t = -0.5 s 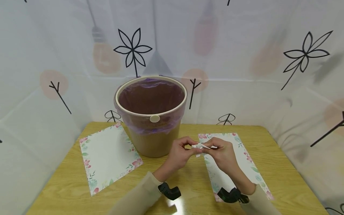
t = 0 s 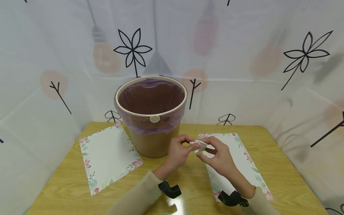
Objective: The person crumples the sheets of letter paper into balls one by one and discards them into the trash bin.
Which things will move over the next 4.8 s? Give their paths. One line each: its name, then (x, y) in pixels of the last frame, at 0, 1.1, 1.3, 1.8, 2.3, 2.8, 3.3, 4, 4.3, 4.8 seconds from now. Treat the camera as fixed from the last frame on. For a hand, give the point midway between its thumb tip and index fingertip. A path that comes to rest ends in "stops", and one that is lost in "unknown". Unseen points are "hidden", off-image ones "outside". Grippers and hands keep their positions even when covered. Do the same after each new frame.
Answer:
crumpled white paper ball: (199, 146) (200, 147) (200, 147) (204, 147) (210, 143) (211, 143) (212, 141) (213, 125) (211, 113) (202, 98)
left hand: (203, 144) (205, 146) (203, 146) (182, 146) (146, 142) (116, 112) (124, 103) stops
right hand: (202, 150) (204, 150) (204, 151) (208, 151) (214, 146) (217, 146) (215, 144) (217, 127) (216, 114) (208, 98)

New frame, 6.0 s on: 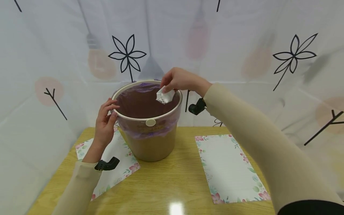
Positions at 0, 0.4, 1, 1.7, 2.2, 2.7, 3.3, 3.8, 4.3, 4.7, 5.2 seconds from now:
floral-bordered letter paper: (229, 166) (229, 166) (229, 166) (229, 166) (229, 166) (229, 166) (220, 165) (211, 165) (207, 164) (203, 162) (200, 161)
left hand: (121, 110) (121, 110) (120, 109) (119, 128) (141, 154) (168, 166) (186, 163) (191, 162) (191, 163) (195, 161) (199, 162)
right hand: (166, 91) (160, 93) (176, 90) (215, 116) (228, 138) (236, 153) (231, 159) (224, 159) (221, 158) (217, 157) (211, 155)

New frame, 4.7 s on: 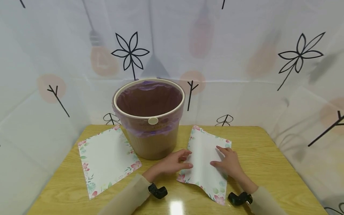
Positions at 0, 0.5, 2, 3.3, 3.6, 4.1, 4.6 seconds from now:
floral-bordered letter paper: (206, 162) (203, 161) (201, 149) (197, 152) (195, 153) (196, 152) (199, 148)
left hand: (197, 160) (201, 161) (201, 160) (200, 148) (202, 148) (202, 149) (206, 152)
right hand: (219, 157) (213, 154) (204, 151) (204, 154) (202, 157) (204, 151) (206, 149)

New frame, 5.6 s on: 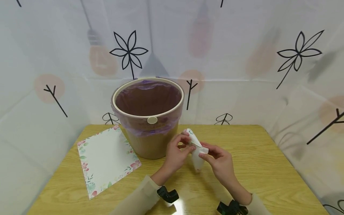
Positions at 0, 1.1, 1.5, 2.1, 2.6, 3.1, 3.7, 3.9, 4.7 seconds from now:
floral-bordered letter paper: (197, 150) (202, 150) (201, 152) (203, 155) (202, 156) (199, 155) (195, 158) (194, 160) (195, 161)
left hand: (199, 143) (199, 143) (202, 153) (209, 159) (209, 156) (203, 148) (201, 147) (203, 150) (205, 150)
right hand: (206, 151) (216, 151) (213, 151) (211, 151) (212, 150) (207, 149) (209, 153) (209, 157) (206, 152)

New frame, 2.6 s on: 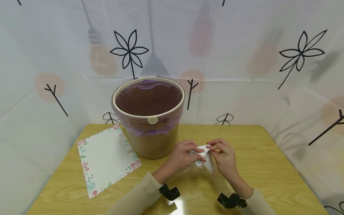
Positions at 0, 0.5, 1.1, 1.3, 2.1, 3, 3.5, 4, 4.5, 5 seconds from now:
floral-bordered letter paper: (203, 156) (200, 155) (196, 159) (195, 161) (195, 162) (198, 150) (199, 154) (200, 153) (199, 149) (198, 152)
left hand: (210, 157) (204, 148) (201, 147) (203, 151) (206, 151) (203, 149) (203, 152) (205, 153) (205, 149) (203, 151)
right hand: (213, 151) (208, 149) (210, 153) (209, 158) (207, 153) (208, 155) (207, 151) (208, 151) (208, 147) (204, 152)

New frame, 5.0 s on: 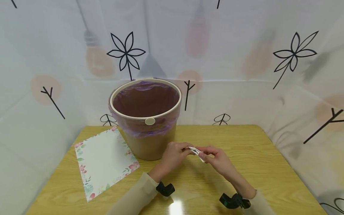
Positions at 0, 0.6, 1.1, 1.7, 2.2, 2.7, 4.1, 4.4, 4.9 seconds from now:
floral-bordered letter paper: (196, 152) (194, 150) (193, 150) (194, 148) (194, 150) (193, 150) (190, 142) (191, 143) (193, 149)
left hand: (200, 151) (197, 149) (199, 149) (199, 150) (196, 150) (196, 148) (190, 138) (192, 141) (197, 147)
right hand: (202, 152) (199, 151) (201, 149) (207, 146) (202, 151) (203, 147) (203, 147) (206, 147) (203, 152)

